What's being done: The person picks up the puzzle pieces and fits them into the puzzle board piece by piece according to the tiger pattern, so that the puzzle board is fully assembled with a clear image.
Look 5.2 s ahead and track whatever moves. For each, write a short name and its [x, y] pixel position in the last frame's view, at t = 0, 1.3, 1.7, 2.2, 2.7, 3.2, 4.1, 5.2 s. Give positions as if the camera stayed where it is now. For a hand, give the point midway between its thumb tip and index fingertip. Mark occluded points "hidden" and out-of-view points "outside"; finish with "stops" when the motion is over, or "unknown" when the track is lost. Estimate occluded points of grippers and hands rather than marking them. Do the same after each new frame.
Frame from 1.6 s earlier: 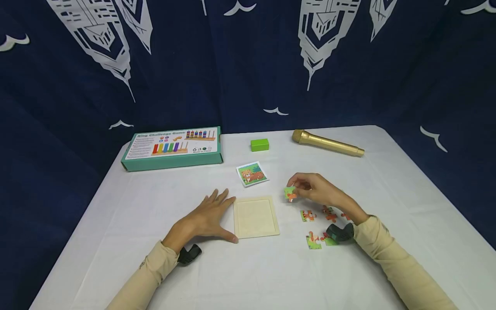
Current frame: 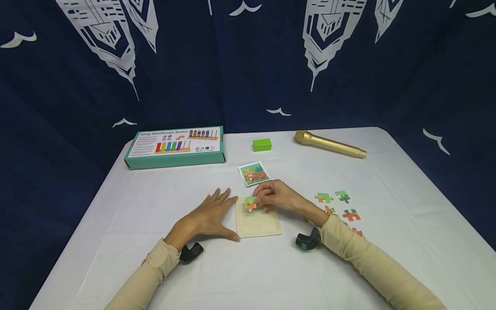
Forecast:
right hand: [262, 199] [253, 202] [254, 202] [255, 203] [268, 194] [311, 190] [330, 196] [333, 197]

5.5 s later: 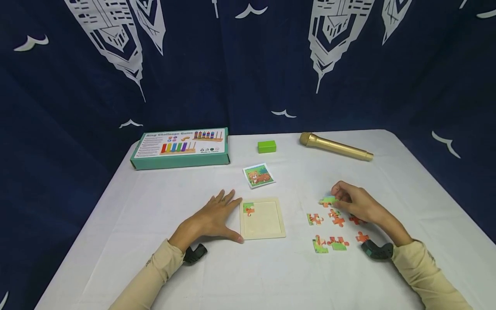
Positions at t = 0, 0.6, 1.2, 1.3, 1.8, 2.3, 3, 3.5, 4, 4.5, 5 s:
light green and orange edge puzzle piece: [328, 201] [311, 197] [284, 197] [279, 198] [265, 201] [260, 205] stops
right hand: [338, 200] [321, 195] [297, 195] [293, 196] [278, 200] [272, 204] [270, 205] [271, 206] [272, 206] [272, 207] [281, 200]

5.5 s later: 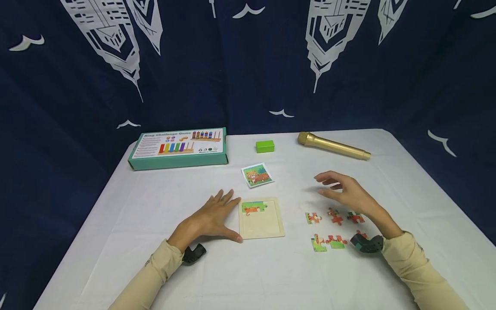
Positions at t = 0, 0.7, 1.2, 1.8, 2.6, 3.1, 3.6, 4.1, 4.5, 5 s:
green foliage corner puzzle piece: [346, 198] [346, 198] [347, 198] [349, 196] [333, 186] [314, 186] [292, 192] [273, 198] [270, 204] [269, 206]
right hand: [322, 186] [359, 193] [354, 198] [359, 194] [342, 184] [323, 184] [301, 190] [282, 195] [278, 200] [277, 200]

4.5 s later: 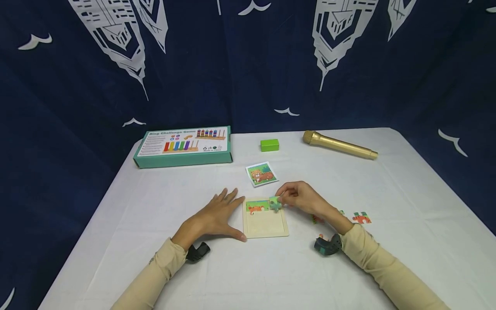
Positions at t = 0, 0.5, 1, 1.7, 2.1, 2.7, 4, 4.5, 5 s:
right hand: [283, 199] [282, 200] [281, 201] [281, 202] [281, 202] [307, 190] [326, 219] stops

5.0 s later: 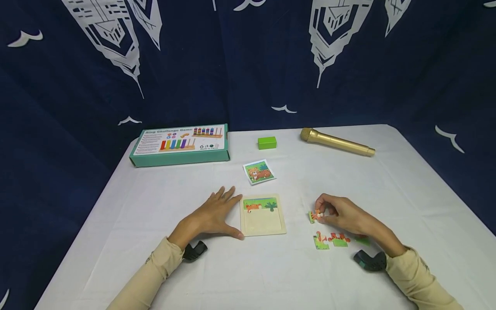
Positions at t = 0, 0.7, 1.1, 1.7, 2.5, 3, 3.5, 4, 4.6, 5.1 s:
tiger face puzzle piece: [315, 216] [311, 212] [308, 210] [289, 205] [263, 210] [253, 213] stops
right hand: [323, 216] [320, 211] [319, 209] [299, 205] [275, 208] [263, 212] stops

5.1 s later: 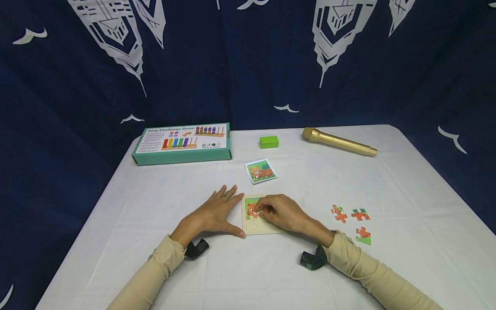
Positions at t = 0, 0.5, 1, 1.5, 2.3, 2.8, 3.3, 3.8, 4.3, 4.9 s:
orange tiger body puzzle piece: [339, 214] [339, 214] [339, 214] [339, 214] [339, 214] [340, 212] [340, 211] [336, 207] [331, 204] [322, 205]
right hand: [263, 214] [262, 215] [264, 214] [299, 205] [340, 213] [344, 213] [343, 213] [341, 209] [338, 203] [327, 200]

